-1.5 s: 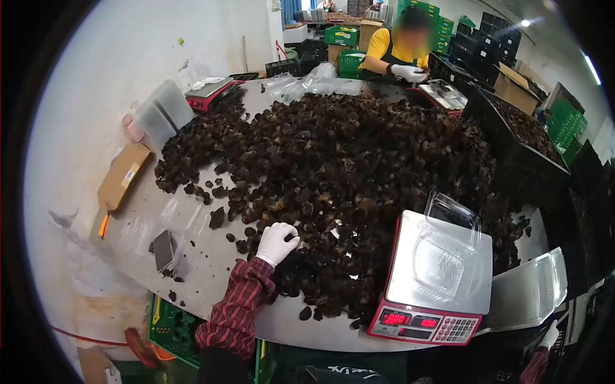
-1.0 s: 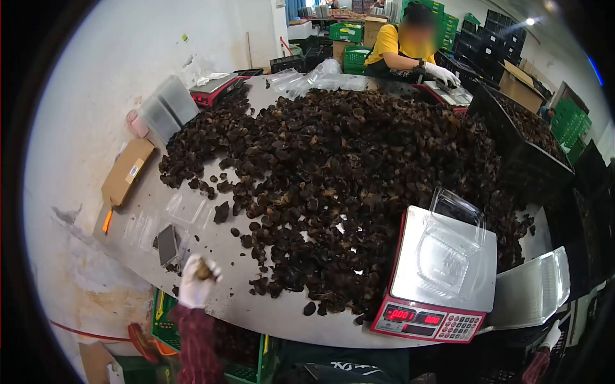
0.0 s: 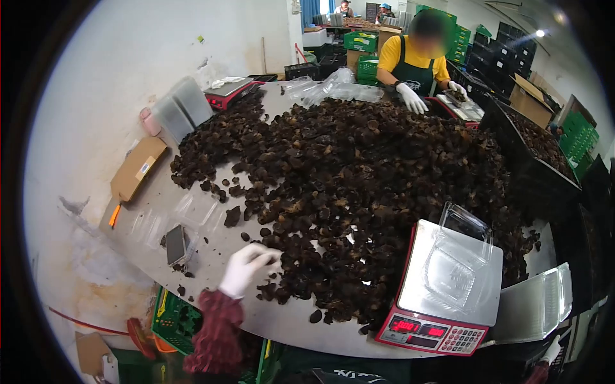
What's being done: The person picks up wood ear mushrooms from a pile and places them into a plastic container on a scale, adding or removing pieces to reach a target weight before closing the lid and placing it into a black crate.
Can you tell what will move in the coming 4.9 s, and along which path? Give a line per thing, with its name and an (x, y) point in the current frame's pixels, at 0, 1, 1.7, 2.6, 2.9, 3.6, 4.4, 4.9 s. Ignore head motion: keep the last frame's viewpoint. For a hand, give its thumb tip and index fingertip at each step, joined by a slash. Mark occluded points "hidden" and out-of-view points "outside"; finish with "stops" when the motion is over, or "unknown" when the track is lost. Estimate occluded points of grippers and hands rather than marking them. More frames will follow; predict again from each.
handful of wood ear mushrooms: hidden hidden hidden hidden hidden (322, 259) (467, 274) (467, 274)
left hand: (269, 257)/(271, 258) (381, 260)/(389, 242) (377, 210)/(381, 200) (338, 292)/(350, 261) (336, 277)/(348, 269) (323, 266)/(329, 257) (448, 274)/(471, 267) (318, 252)/(323, 246)
right hand: (560, 333)/(550, 344) (559, 334)/(550, 347) (558, 336)/(550, 348) (550, 344)/(545, 351) (550, 345)/(545, 352) (551, 341)/(545, 351) (550, 341)/(547, 346) (574, 330)/(570, 330)

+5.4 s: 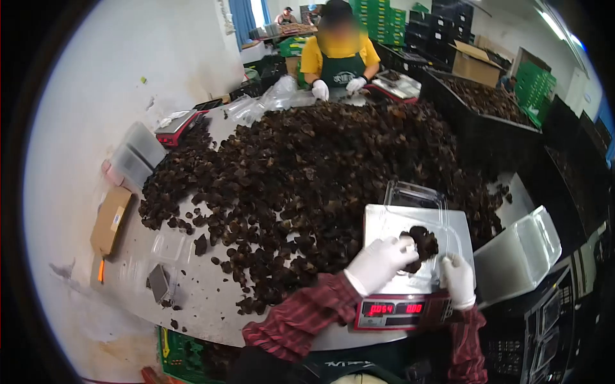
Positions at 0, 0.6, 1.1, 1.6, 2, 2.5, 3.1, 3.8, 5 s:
clear plastic clamshell container: (415, 238) (400, 231) (394, 237) (393, 235) (390, 238) stops
handful of wood ear mushrooms: (409, 259) (396, 254) (396, 254) hidden hidden hidden hidden hidden hidden
handful of wood ear mushrooms: hidden hidden (341, 220) (391, 253) (395, 254) (388, 253) hidden hidden hidden
handful of wood ear mushrooms: hidden hidden hidden hidden hidden (297, 257) (408, 248) (395, 250) hidden
left hand: (399, 265)/(415, 253) (336, 269)/(346, 251) (345, 229)/(352, 223) (395, 273)/(413, 244) (392, 266)/(401, 243) (302, 261)/(306, 253) (397, 254)/(407, 243) (353, 234)/(357, 231) unknown
right hand: (445, 259)/(441, 258) (466, 231)/(467, 227) (429, 263)/(430, 258) (424, 270)/(423, 264) (430, 266)/(428, 265) (444, 268)/(440, 269) (432, 262)/(433, 255) (427, 251)/(438, 237) unknown

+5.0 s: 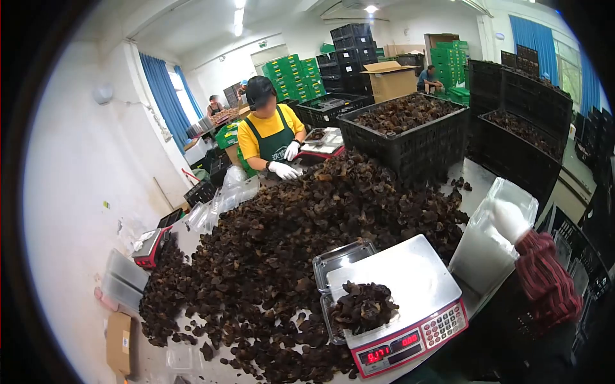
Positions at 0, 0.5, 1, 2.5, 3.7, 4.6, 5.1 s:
clear plastic clamshell container: (356, 293) (356, 293) (356, 293) (359, 297) (359, 308) (504, 312) (591, 300)

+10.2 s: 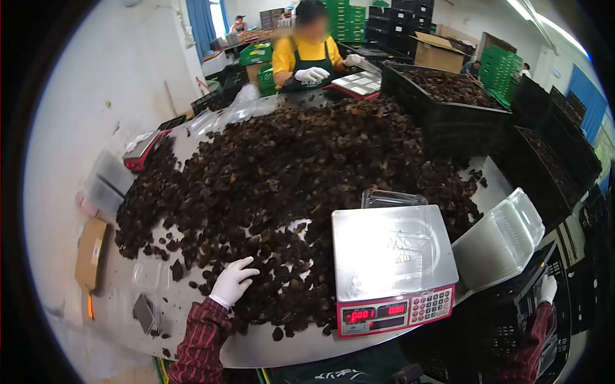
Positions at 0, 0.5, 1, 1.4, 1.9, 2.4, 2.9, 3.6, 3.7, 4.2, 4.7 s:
left hand: (252, 282)/(259, 272) (288, 271)/(292, 262) (305, 268)/(309, 264) (241, 305)/(242, 296) (221, 346)/(217, 338) (277, 317)/(275, 314) (192, 367)/(187, 363) (213, 323)/(210, 326) (182, 345)/(181, 353) (267, 284)/(255, 266) (239, 228)/(233, 229)
right hand: (545, 273)/(545, 282) (537, 257)/(538, 251) (457, 259)/(458, 260) (453, 263)/(453, 260) (446, 258)/(444, 247) (323, 337)/(322, 331) (298, 353)/(303, 351) stops

